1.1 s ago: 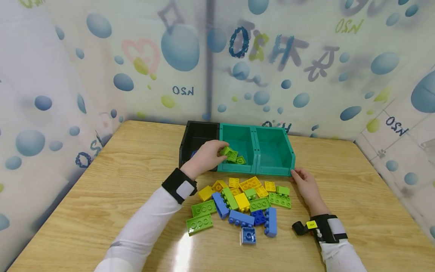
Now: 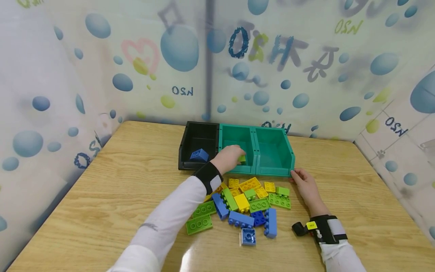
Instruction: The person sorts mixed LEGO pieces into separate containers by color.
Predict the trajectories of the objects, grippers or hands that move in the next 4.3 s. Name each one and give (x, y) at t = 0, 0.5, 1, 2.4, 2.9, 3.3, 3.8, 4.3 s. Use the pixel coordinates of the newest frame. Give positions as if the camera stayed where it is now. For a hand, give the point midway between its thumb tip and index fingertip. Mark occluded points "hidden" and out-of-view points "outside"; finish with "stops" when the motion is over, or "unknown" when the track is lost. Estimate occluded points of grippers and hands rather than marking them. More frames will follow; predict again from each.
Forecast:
small yellow LEGO brick: (208, 197) (208, 197) (208, 197) (208, 197) (207, 189) (204, 190) (200, 190) (211, 173)
left hand: (241, 159) (243, 155) (236, 156) (210, 188) (209, 191) (203, 191) (197, 192) (209, 173)

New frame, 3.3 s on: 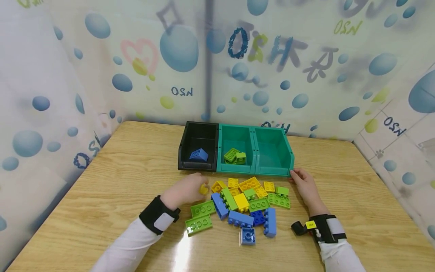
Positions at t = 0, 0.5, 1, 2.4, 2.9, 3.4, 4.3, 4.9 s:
small yellow LEGO brick: (204, 190) (200, 190) (211, 172) (271, 155) (272, 164) hidden hidden (264, 162)
left hand: (203, 191) (196, 192) (208, 173) (267, 153) (271, 160) (270, 168) (273, 165) (241, 155)

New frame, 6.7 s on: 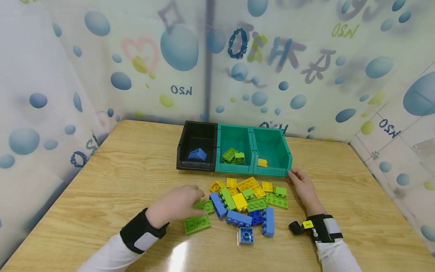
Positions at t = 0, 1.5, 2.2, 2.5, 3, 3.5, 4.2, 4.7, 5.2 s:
flat green LEGO plate: (203, 207) (200, 201) (213, 173) (224, 152) (230, 144) hidden hidden hidden (234, 150)
left hand: (201, 207) (197, 200) (209, 174) (219, 154) (227, 144) (232, 146) (233, 154) (238, 149) (239, 149)

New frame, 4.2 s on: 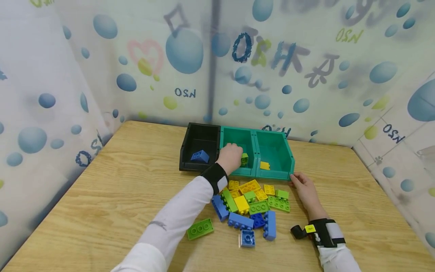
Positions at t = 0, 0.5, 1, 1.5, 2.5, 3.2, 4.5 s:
flat green LEGO plate: (200, 229) (200, 229) (200, 229) (200, 229) (200, 229) (204, 228) (207, 209)
left hand: (236, 156) (240, 152) (241, 152) (235, 165) (219, 201) (206, 229) (205, 215)

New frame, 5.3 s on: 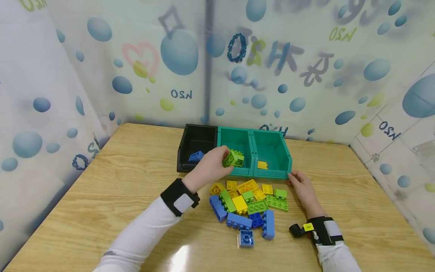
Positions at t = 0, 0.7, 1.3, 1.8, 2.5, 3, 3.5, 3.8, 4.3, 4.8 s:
left hand: (228, 164) (235, 153) (233, 157) (235, 158) (224, 148) (179, 140) (175, 150) (176, 154) stops
right hand: (285, 173) (285, 173) (285, 173) (285, 173) (285, 173) (285, 173) (285, 173) (286, 173) (285, 172) (291, 164)

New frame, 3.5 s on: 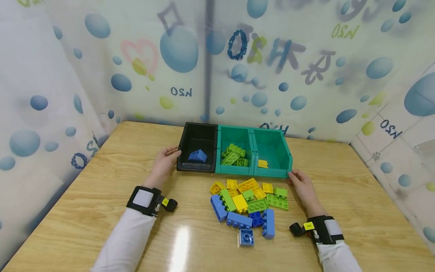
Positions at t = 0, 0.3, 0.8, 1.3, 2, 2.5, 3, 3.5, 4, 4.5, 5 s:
small green LEGO brick: (281, 193) (281, 193) (281, 193) (281, 193) (279, 191) (279, 190) (280, 189) (281, 186) (276, 178) (247, 161) (238, 162)
right hand: (286, 172) (286, 172) (286, 171) (292, 163) (267, 193) (267, 193) (269, 190) (270, 188) (265, 180) (239, 164) (232, 164)

